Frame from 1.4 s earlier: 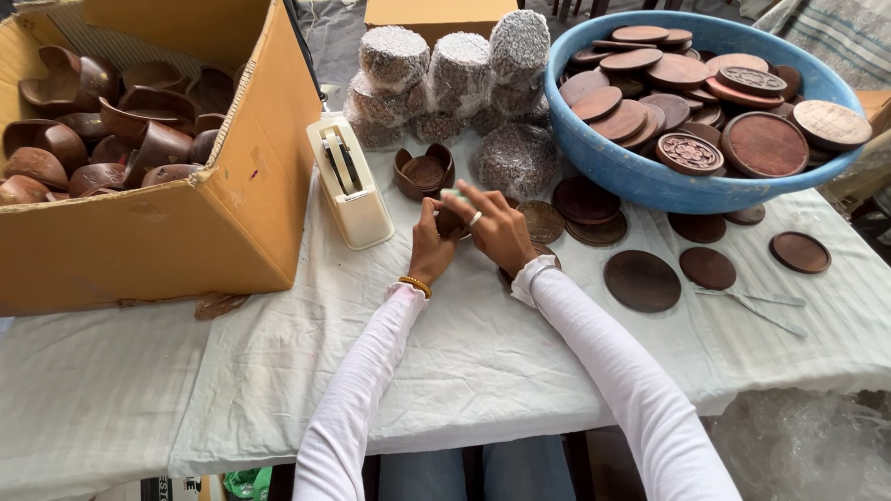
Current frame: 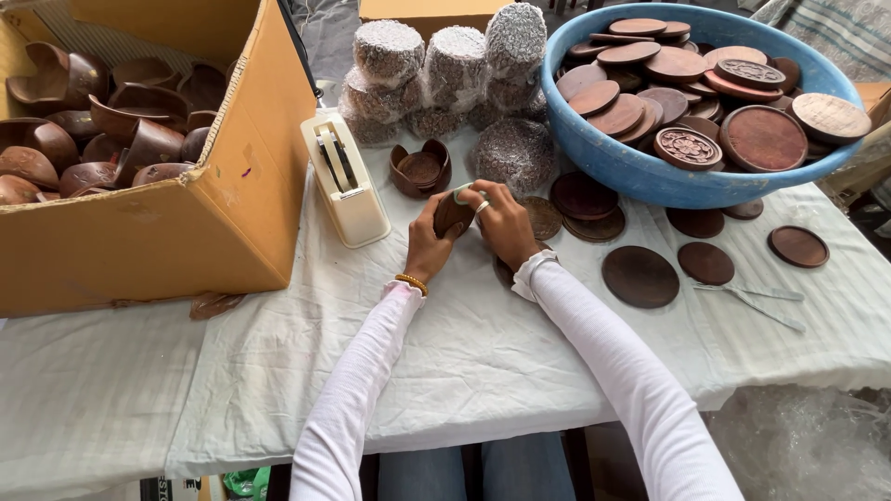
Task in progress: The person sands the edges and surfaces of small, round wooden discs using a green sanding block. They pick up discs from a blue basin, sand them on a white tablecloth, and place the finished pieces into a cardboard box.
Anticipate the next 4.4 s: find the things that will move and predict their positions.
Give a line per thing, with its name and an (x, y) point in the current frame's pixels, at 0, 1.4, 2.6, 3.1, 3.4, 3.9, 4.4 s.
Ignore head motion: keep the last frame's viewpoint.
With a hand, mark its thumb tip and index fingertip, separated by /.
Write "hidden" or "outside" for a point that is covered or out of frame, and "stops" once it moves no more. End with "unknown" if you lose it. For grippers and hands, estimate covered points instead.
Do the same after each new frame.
dark brown wooden disc: (452, 216) (440, 207) (437, 203) (450, 205) stops
green sanding pad: (462, 196) (463, 188) (459, 201) (450, 219) (458, 191) (455, 193) (445, 206)
left hand: (461, 225)/(454, 191) (434, 197)/(444, 178) (411, 193)/(430, 181) (429, 195)/(451, 183) (418, 192)/(440, 177) stops
right hand: (480, 212)/(464, 194) (467, 206)/(462, 187) (470, 212)/(460, 205) (461, 225)/(439, 212) (468, 207)/(457, 190) (469, 206)/(451, 193) (463, 222)/(440, 205)

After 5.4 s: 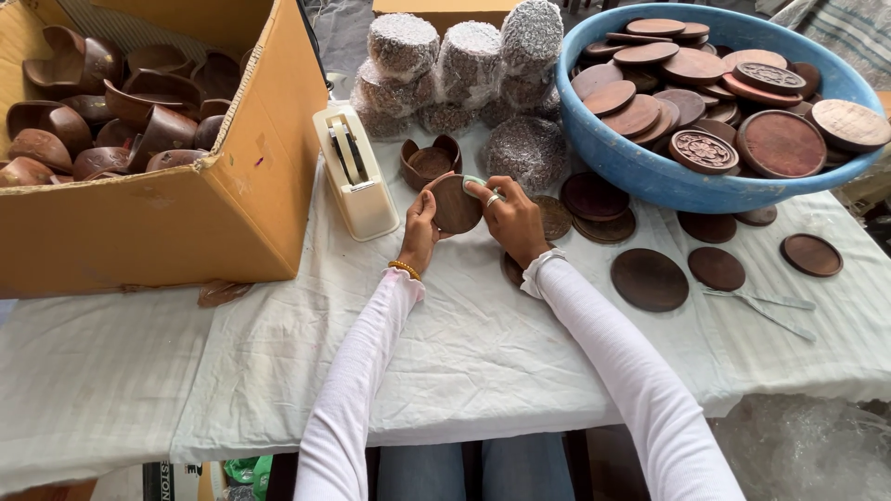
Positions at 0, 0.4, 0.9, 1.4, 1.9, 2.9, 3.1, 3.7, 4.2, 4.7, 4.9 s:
green sanding pad: (473, 186) (455, 216) (472, 186) (465, 219) (465, 212) (457, 200) (470, 187) (461, 210) (490, 191) (454, 206) (473, 196)
left hand: (426, 188)/(450, 174) (419, 188)/(439, 169) (443, 191)/(465, 177) (423, 187)/(444, 172) (442, 194)/(466, 176) (457, 199)/(479, 186) (449, 197)/(465, 186) (472, 230)/(477, 203) (471, 222)/(466, 188) (471, 216)/(461, 195) (470, 218)/(459, 199)
right hand: (487, 203)/(469, 183) (465, 231)/(448, 215) (482, 202)/(469, 184) (474, 227)/(465, 223) (472, 228)/(449, 212) (468, 214)/(460, 199) (477, 203)/(468, 184) (469, 227)/(449, 216) (485, 198)/(485, 179) (470, 220)/(455, 204) (482, 207)/(473, 190)

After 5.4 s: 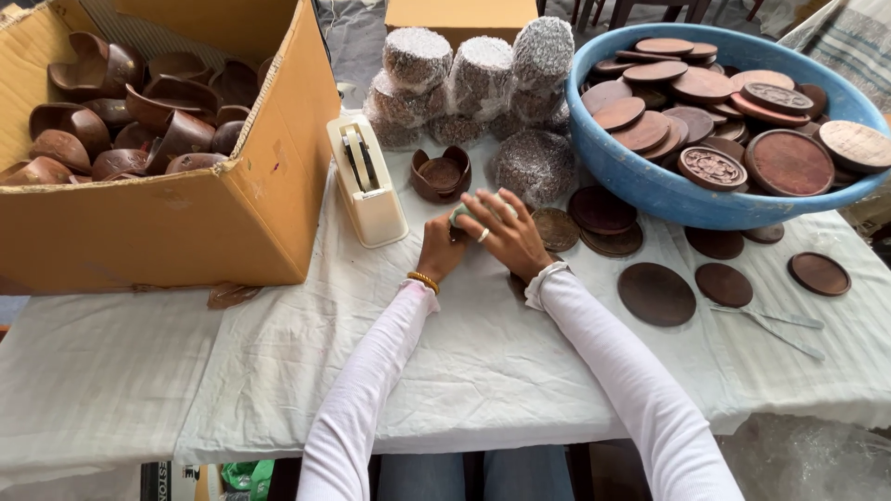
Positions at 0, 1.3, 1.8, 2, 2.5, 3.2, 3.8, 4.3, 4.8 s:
dark brown wooden disc: (462, 230) (445, 171) (450, 173) (452, 169) (446, 158) stops
green sanding pad: (459, 216) (482, 206) (476, 212) (477, 209) (475, 208) (574, 178) (546, 214) (554, 225) (540, 155)
reddish-brown carved wooden disc: (517, 216) (517, 216) (517, 216) (517, 216) (517, 216) (517, 216) (517, 216) (523, 223) (493, 241)
left hand: (472, 230)/(469, 215) (435, 176)/(416, 159) (449, 177)/(432, 162) (455, 179)/(439, 171) (446, 201)/(438, 173) (489, 180)/(471, 125) (484, 205)/(451, 163) (516, 259)/(519, 221) (500, 266)/(481, 244)
right hand: (476, 226)/(460, 214) (486, 215)/(485, 199) (478, 222)/(475, 205) (479, 220)/(476, 204) (478, 218)/(474, 201) (549, 176)/(576, 173) (529, 240)/(555, 196) (541, 247)/(560, 204) (528, 168)/(555, 132)

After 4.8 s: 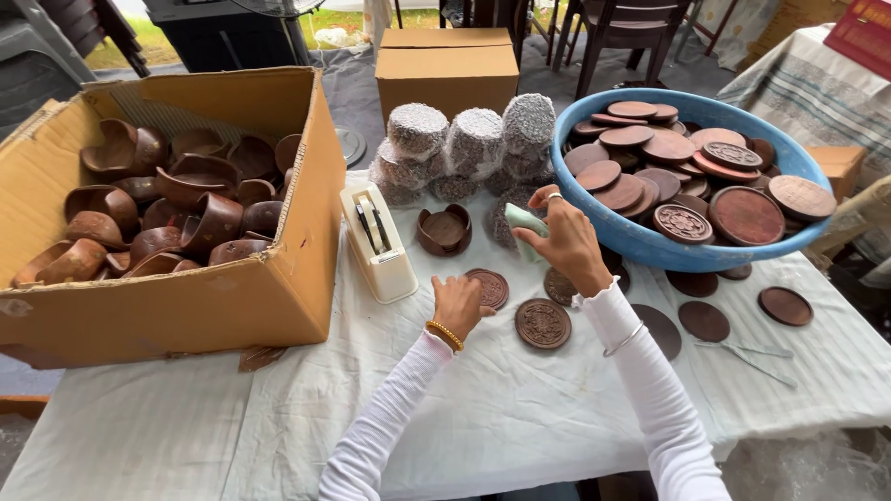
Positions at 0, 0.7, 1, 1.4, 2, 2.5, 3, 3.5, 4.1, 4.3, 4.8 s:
green sanding pad: (525, 224) (483, 221) (446, 262) (475, 247) (474, 249) (467, 251) (456, 263) (467, 251) (467, 254) (451, 262) (452, 251)
reddish-brown carved wooden disc: (484, 289) (456, 256) (446, 274) (460, 257) (462, 258) (455, 263) (451, 277) (460, 267) (455, 270) (450, 281) (449, 276)
left hand: (493, 314)/(474, 294) (454, 261)/(448, 245) (457, 275)/(452, 263) (463, 267)/(451, 258) (468, 272)/(453, 259) (464, 274)/(454, 260) (464, 280)/(459, 273) (468, 272)/(462, 259) (465, 273)/(458, 262) stops
right hand: (515, 235)/(536, 204) (478, 227)/(492, 216) (457, 269)/(435, 247) (481, 247)/(474, 222) (478, 249)/(472, 227) (468, 253)/(461, 232) (463, 272)/(447, 256) (480, 262)/(471, 242) (471, 259)/(463, 234) (458, 275)/(446, 247) (463, 267)/(441, 248)

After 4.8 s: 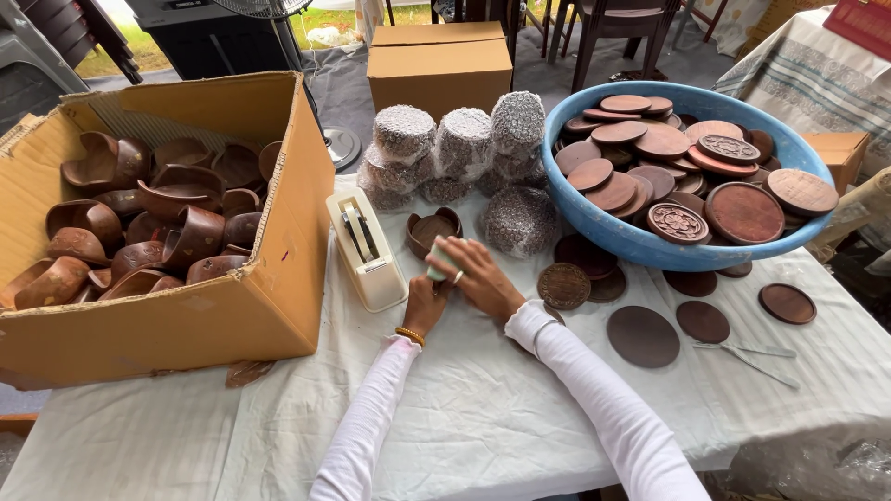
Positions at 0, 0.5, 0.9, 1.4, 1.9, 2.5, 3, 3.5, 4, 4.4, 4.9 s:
green sanding pad: (440, 259) (468, 262) (442, 262) (442, 260) (463, 256) (467, 259) (447, 257) (447, 265) (468, 254) (442, 262) (466, 257)
reddish-brown carved wooden disc: (441, 283) (450, 269) (446, 281) (450, 277) (454, 274) (452, 270) (446, 279) (446, 282) (453, 269) stops
right hand: (453, 274)/(428, 256) (466, 261)/(461, 248) (452, 272)/(434, 249) (452, 280)/(429, 258) (470, 265)/(460, 244) (471, 255)/(464, 245) (457, 276)/(442, 248) (461, 273)/(440, 258) (469, 259)/(466, 234) (451, 282)/(429, 260) (469, 256)/(460, 240)

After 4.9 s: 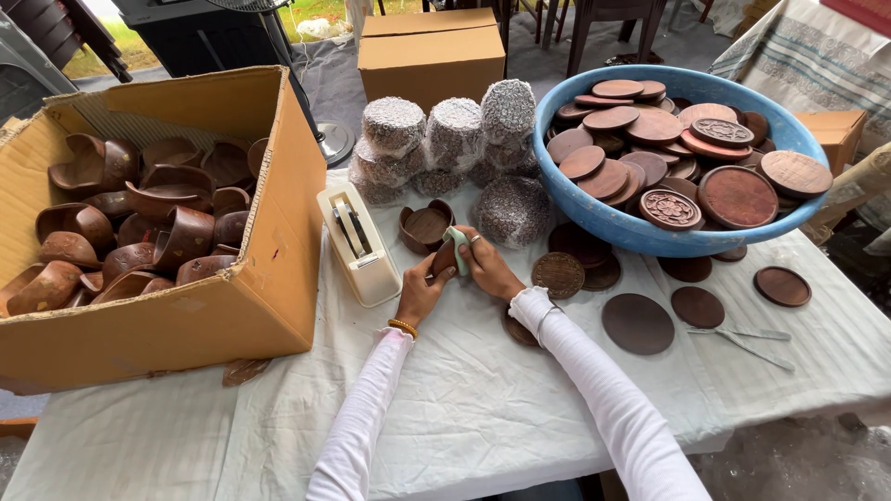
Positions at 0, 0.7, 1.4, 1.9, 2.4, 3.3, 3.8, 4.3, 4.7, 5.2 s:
green sanding pad: (457, 246) (437, 255) (437, 251) (458, 243) (456, 246) (446, 239) (458, 248) (437, 259) (459, 249) (427, 248)
left hand: (454, 269)/(447, 255) (452, 277)/(448, 270) (450, 277)/(446, 270) (456, 271)/(451, 258) (458, 272)/(448, 254) (459, 273)/(448, 261) (460, 273)/(450, 253) (453, 279)/(448, 273) (459, 266)/(449, 262) (399, 247)/(433, 240)
right hand: (460, 245)/(450, 229) (448, 264)/(434, 245) (441, 272)/(426, 248) (464, 251)/(458, 233) (460, 246)/(454, 231) (457, 255)/(446, 226) (460, 246)/(456, 232) (442, 273)/(430, 250) (463, 245)/(459, 240) (436, 280)/(418, 258)

